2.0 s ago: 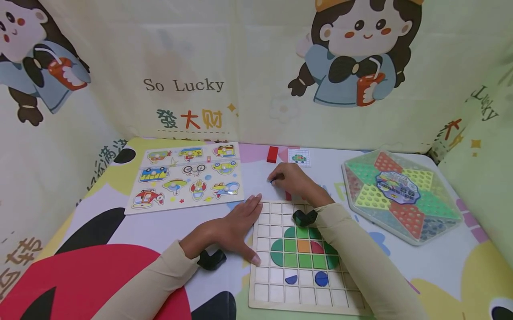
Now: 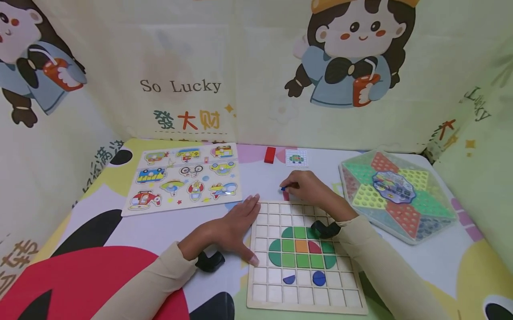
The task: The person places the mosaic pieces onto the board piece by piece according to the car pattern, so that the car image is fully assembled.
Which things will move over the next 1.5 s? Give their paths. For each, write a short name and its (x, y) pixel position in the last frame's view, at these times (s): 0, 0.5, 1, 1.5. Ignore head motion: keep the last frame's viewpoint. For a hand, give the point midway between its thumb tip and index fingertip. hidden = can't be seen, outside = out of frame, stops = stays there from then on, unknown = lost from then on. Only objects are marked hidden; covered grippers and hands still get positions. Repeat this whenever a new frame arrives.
blue semicircle mosaic piece: (284, 188) (285, 212) (287, 233) (288, 259)
right hand: (283, 190) (285, 213) (286, 236) (287, 261)

